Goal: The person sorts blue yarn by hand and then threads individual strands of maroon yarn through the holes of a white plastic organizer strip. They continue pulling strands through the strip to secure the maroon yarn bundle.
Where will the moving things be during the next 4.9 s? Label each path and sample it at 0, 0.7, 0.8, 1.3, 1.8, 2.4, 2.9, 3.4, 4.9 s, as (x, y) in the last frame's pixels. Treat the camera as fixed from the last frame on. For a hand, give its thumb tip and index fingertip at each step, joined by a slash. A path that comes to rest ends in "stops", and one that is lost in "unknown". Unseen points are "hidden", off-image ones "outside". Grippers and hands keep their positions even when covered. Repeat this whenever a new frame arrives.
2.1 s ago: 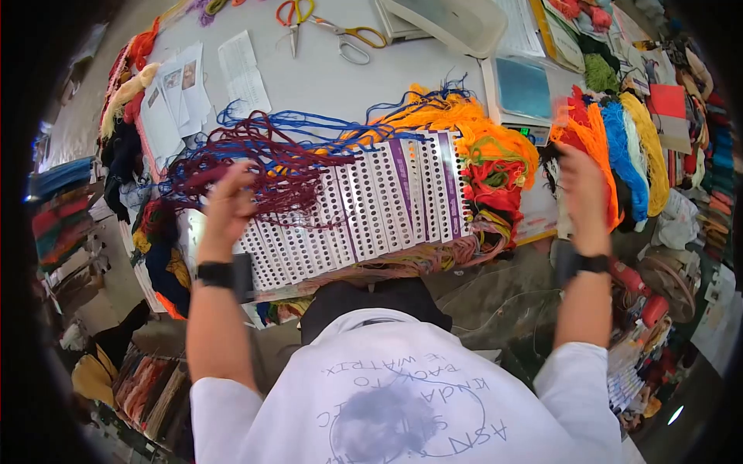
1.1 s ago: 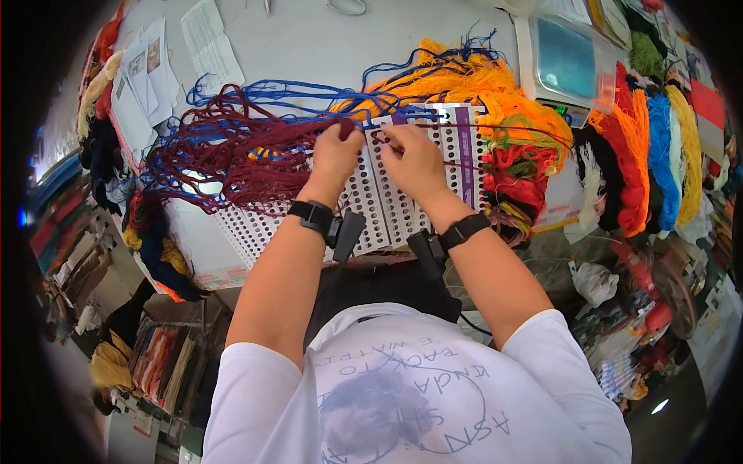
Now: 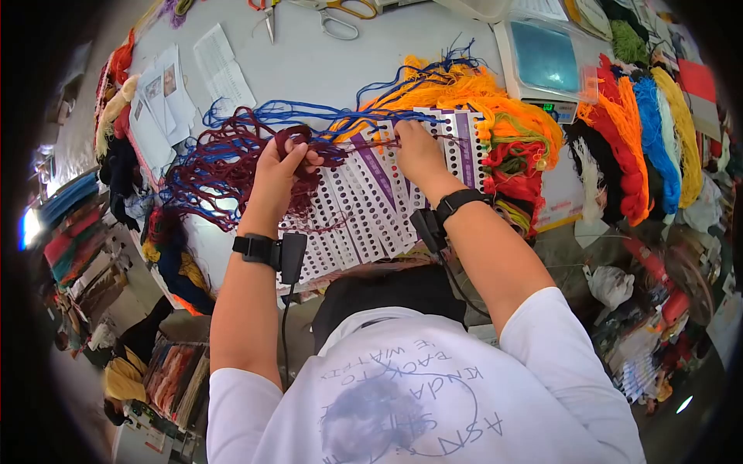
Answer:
maroon yarn bundle: (250, 165) (240, 171) (239, 172) (242, 180) (242, 175) (261, 174) (263, 171) (266, 172) (247, 202)
white and purple organizer strip: (385, 186) (382, 199) (382, 200) (383, 197) (386, 195) (402, 186) (406, 188) (414, 189) hidden
maroon yarn strand: (366, 144) (330, 172) hidden hidden hidden hidden hidden hidden hidden
left hand: (302, 145)/(300, 147) (292, 194)/(278, 194) (277, 192)/(269, 193) (156, 213)/(157, 225) (184, 201)/(190, 194) (363, 157)/(351, 162) (367, 164)/(355, 168) (384, 163)/(371, 169) (306, 206)/(348, 184)
right hand: (403, 144)/(401, 135) (361, 169)/(383, 154) (362, 168)/(382, 153) (367, 167)/(390, 144) (373, 168)/(393, 156) (382, 169)/(392, 163) (388, 168)/(400, 161) (402, 176)/(411, 171) (350, 224)/(350, 210)

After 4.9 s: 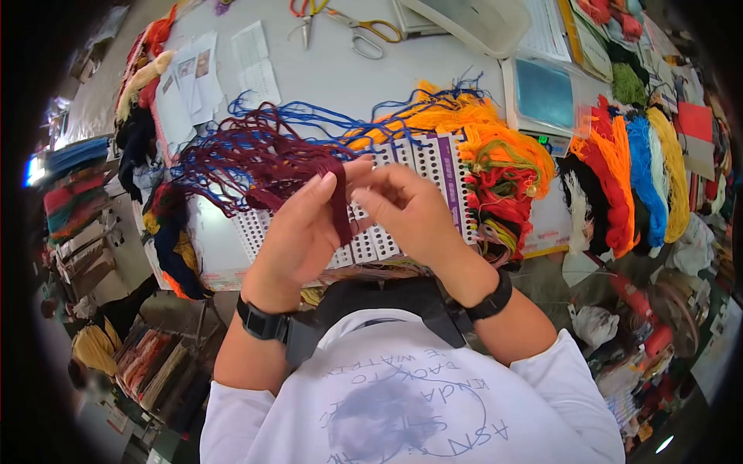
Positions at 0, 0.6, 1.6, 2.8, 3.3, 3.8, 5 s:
maroon yarn bundle: (279, 162) (159, 262) (143, 279) (275, 159) (283, 152) (284, 142) (283, 179)
maroon yarn strand: hidden (243, 295) (205, 321) (435, 146) (458, 147) (401, 149) hidden
left hand: (328, 174)/(364, 165) (186, 293)/(225, 272) (171, 305)/(197, 289) (371, 166)/(372, 162) (385, 155)/(386, 158) (327, 141)/(338, 140) (271, 196)/(307, 178)
right hand: (360, 198)/(361, 188) (249, 310)/(249, 304) (215, 342)/(224, 335) (421, 150)/(420, 153) (396, 156)/(397, 154) (419, 158)/(420, 148) (334, 216)/(333, 199)

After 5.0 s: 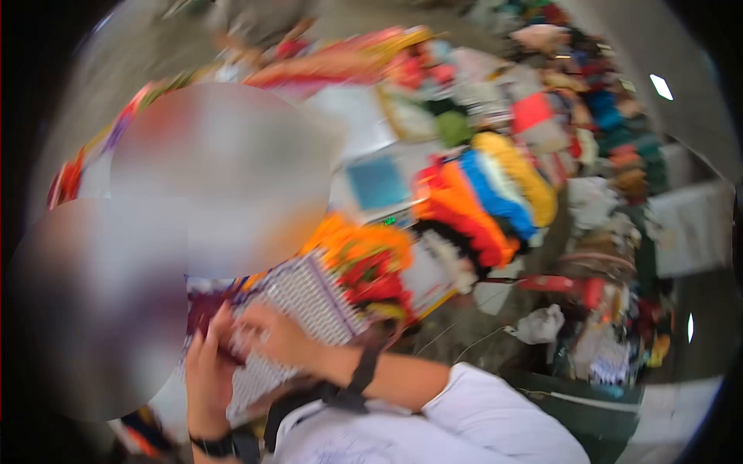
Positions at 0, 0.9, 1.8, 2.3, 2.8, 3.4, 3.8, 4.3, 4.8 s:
maroon yarn bundle: (207, 316) (185, 381) (179, 395) (177, 390) (178, 380) (165, 328) (194, 303) (205, 292) (207, 291)
maroon yarn strand: hidden hidden (246, 390) (244, 396) (246, 384) (321, 286) (351, 250) (328, 247) (328, 247)
left hand: (203, 328)/(221, 312) (206, 403)/(235, 380) (212, 395)/(246, 379) (219, 395)/(241, 380) (219, 385)/(240, 370) (96, 366)/(100, 371) (242, 294)/(246, 289) (283, 275)/(285, 276) (265, 271)/(267, 271)
right hand: (246, 334)/(242, 323) (236, 403)/(237, 396) (258, 403)/(259, 400) (253, 410)/(238, 393) (260, 394)/(257, 393) (541, 229)/(536, 227) (351, 243)/(348, 248) (290, 269)/(293, 271) (299, 273)/(295, 268)

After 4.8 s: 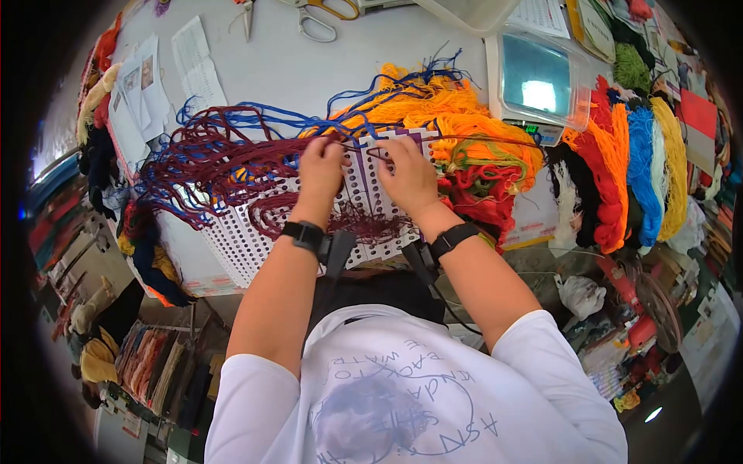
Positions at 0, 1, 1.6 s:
maroon yarn bundle: (244, 165) (223, 175) (146, 335)
maroon yarn strand: (441, 138) (332, 153) hidden
left hand: (337, 145)/(341, 144) (163, 166)/(161, 176) (169, 337)/(214, 312)
right hand: (387, 162)/(383, 153) (391, 154)/(388, 145) (253, 347)/(246, 331)

